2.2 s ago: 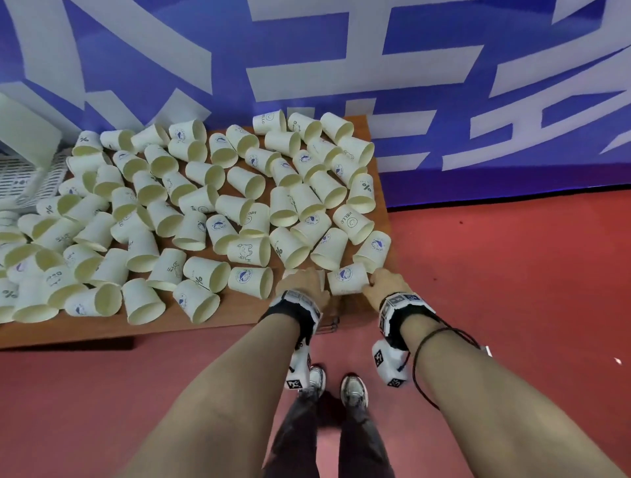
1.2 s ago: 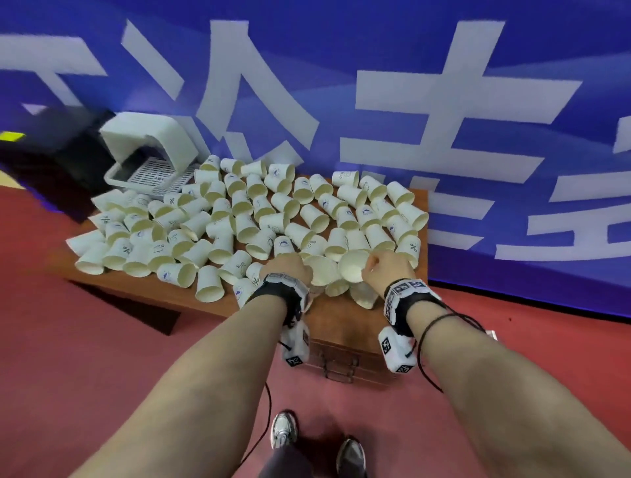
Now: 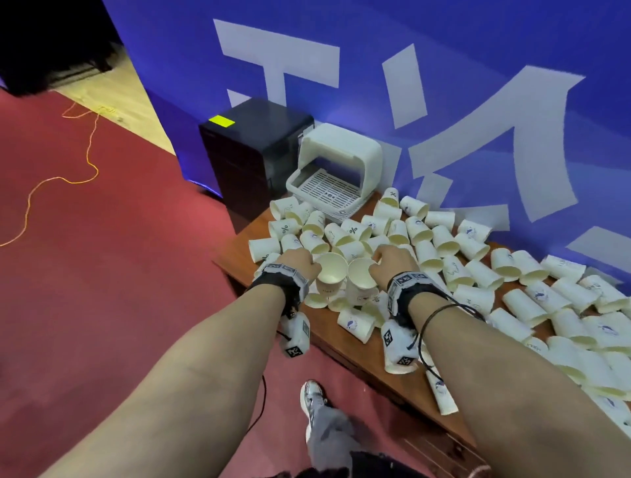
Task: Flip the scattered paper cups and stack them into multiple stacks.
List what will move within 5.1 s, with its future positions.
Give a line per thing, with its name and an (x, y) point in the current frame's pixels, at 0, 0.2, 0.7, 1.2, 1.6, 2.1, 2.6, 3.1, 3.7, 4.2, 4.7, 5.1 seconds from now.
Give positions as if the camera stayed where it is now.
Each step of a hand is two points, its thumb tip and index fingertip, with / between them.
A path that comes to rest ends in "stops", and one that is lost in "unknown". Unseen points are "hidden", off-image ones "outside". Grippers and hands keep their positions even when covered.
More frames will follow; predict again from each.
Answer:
white paper cup: (330, 271) (307, 238) (266, 206) (254, 197) (264, 209) (262, 211) (262, 211) (262, 211) (262, 211) hidden hidden hidden
white paper cup with blue logo: (363, 278) (337, 246) (292, 213) (281, 197) (288, 195) (274, 201) (263, 209) stops
left hand: (313, 265)/(302, 273) (291, 231)/(284, 241) (252, 205)/(249, 211) (243, 196)/(239, 200) (249, 205)/(248, 211) (248, 209)/(247, 214) (249, 213)/(245, 218) unknown
right hand: (378, 267)/(377, 265) (350, 231)/(348, 228) (303, 195)/(302, 197) (289, 181)/(291, 181) (295, 178)/(294, 178) (280, 184)/(278, 182) (280, 191)/(276, 193) (320, 216)/(318, 223) (491, 364)/(486, 376) outside outside outside

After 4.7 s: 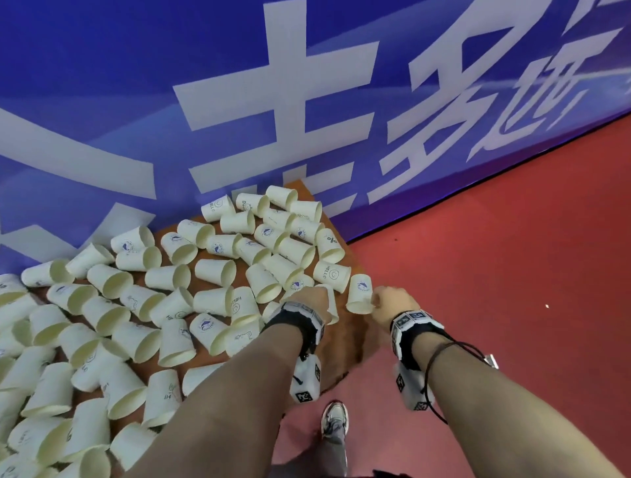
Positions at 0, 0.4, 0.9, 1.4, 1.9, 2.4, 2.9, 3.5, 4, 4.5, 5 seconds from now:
white paper cup: (328, 303) (328, 303) (324, 300) (341, 320) (300, 303) (199, 367) outside outside outside outside outside
white paper cup with blue logo: (360, 294) (358, 292) (355, 295) (371, 314) (336, 298) (244, 344) (77, 446) outside outside outside outside
left hand: (327, 311)/(324, 306) (336, 315)/(332, 295) (338, 311)/(328, 300) (329, 308)/(323, 300) (289, 306)/(280, 317) (173, 381)/(168, 391) outside outside outside outside outside
right hand: (378, 307)/(376, 301) (376, 306)/(357, 282) (375, 305)/(350, 287) (388, 299)/(370, 296) (349, 277)/(341, 278) (241, 323)/(247, 327) (62, 427)/(72, 425) outside outside outside outside

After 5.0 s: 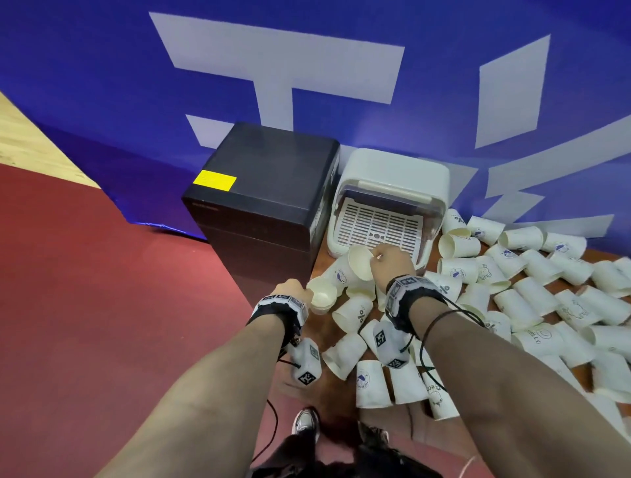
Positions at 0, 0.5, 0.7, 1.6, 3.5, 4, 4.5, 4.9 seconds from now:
white paper cup with blue logo: (356, 267) (328, 284) (320, 292) stops
left hand: (310, 292)/(305, 301) (297, 304)/(295, 316) (299, 306)/(297, 317) (534, 387)/(528, 396) outside outside outside outside
right hand: (377, 259)/(370, 254) (347, 269)/(347, 270) (352, 271)/(351, 275) (617, 415)/(607, 426) unknown

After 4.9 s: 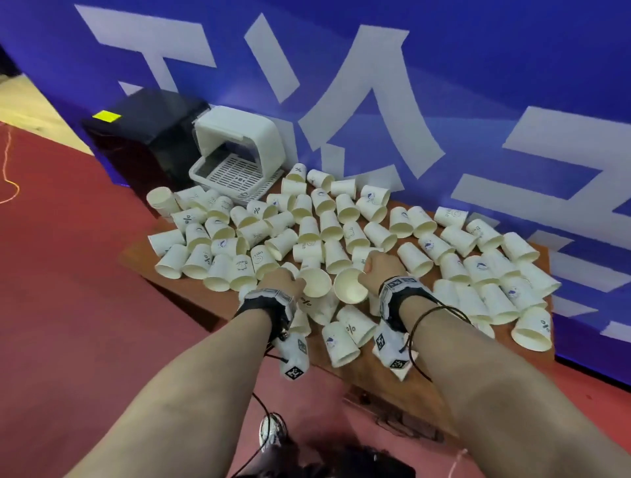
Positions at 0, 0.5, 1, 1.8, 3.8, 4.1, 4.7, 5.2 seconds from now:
white paper cup: (314, 286) (193, 260) (135, 227) (149, 223) (158, 231) stops
white paper cup with HELLO smiley: (350, 287) (218, 261) (167, 218) (166, 200) (145, 220) (145, 220) hidden hidden
white paper cup: (166, 241) (166, 241) (166, 241) (166, 241) (166, 241) (157, 248) (123, 200) (127, 208)
white paper cup with blue logo: (173, 261) (173, 261) (173, 261) (173, 261) (171, 261) (174, 262) (161, 227) (165, 223)
left hand: (296, 281)/(286, 293) (169, 260)/(159, 269) (110, 226)/(108, 236) (128, 219)/(120, 223) unknown
right hand: (365, 276)/(368, 274) (228, 246)/(230, 243) (172, 199)/(172, 200) (170, 182)/(174, 185) (153, 266)/(169, 247) (170, 258)/(179, 250) (159, 211)/(166, 212) (161, 208)/(168, 208)

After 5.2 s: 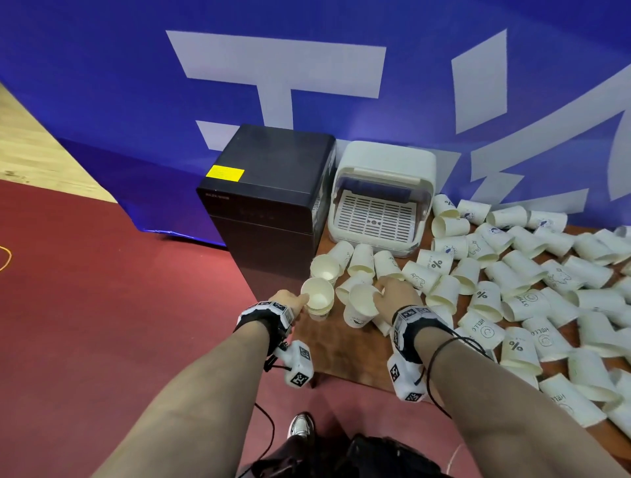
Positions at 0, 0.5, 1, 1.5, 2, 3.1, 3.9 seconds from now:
white paper cup with blue logo: (361, 305) (329, 280) (317, 299) stops
white paper cup with percent sign: (408, 341) (408, 341) (408, 341) (408, 341) (408, 341) (410, 349) (373, 377)
white paper cup with animal drawing: (441, 355) (441, 355) (441, 355) (441, 355) (441, 355) (436, 355) (409, 365)
left hand: (307, 296)/(305, 315) (297, 306)/(295, 320) (302, 313)/(299, 322) (354, 349)/(348, 359) (404, 352)/(400, 358) (401, 362)/(391, 352) (358, 383)/(361, 386)
right hand: (379, 292)/(377, 289) (347, 272)/(345, 269) (361, 279)/(358, 290) (429, 339)/(425, 351) (489, 352)/(484, 359) (467, 356)/(461, 346) (433, 350)/(437, 354)

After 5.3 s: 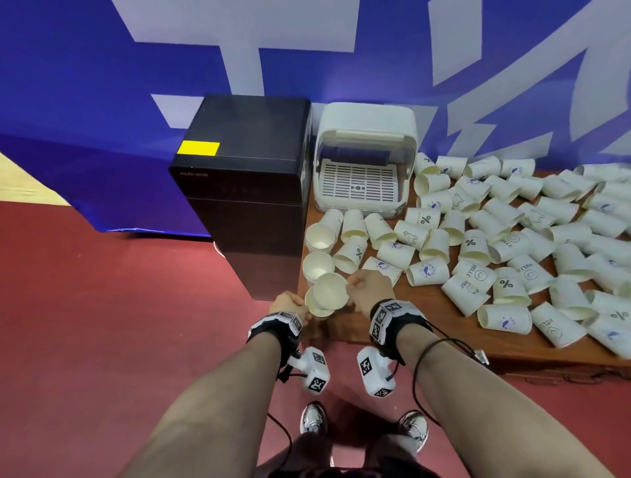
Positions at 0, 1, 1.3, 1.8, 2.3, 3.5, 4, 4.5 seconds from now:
white paper cup with animal drawing: (330, 292) (318, 301) (318, 301) (318, 301) (318, 301) hidden hidden hidden
white paper cup with blue logo: (382, 271) (382, 271) (382, 271) (382, 270) (390, 269) (324, 295) (329, 305) (329, 305)
white paper cup with blue logo: (428, 272) (428, 272) (428, 272) (425, 271) (430, 267) (353, 265) (357, 262) (326, 286)
left hand: (306, 307)/(307, 307) (379, 333)/(377, 334) (399, 279)/(390, 281) (391, 277)/(380, 278) (394, 273)/(383, 274) (307, 300)/(303, 301) (304, 310)/(308, 308) (292, 321)/(297, 321)
right hand: (351, 286)/(345, 289) (430, 283)/(429, 295) (461, 264)/(467, 268) (449, 269)/(451, 278) (454, 258)/(455, 262) (376, 251)/(370, 246) (379, 252)/(375, 246) (346, 277)/(343, 274)

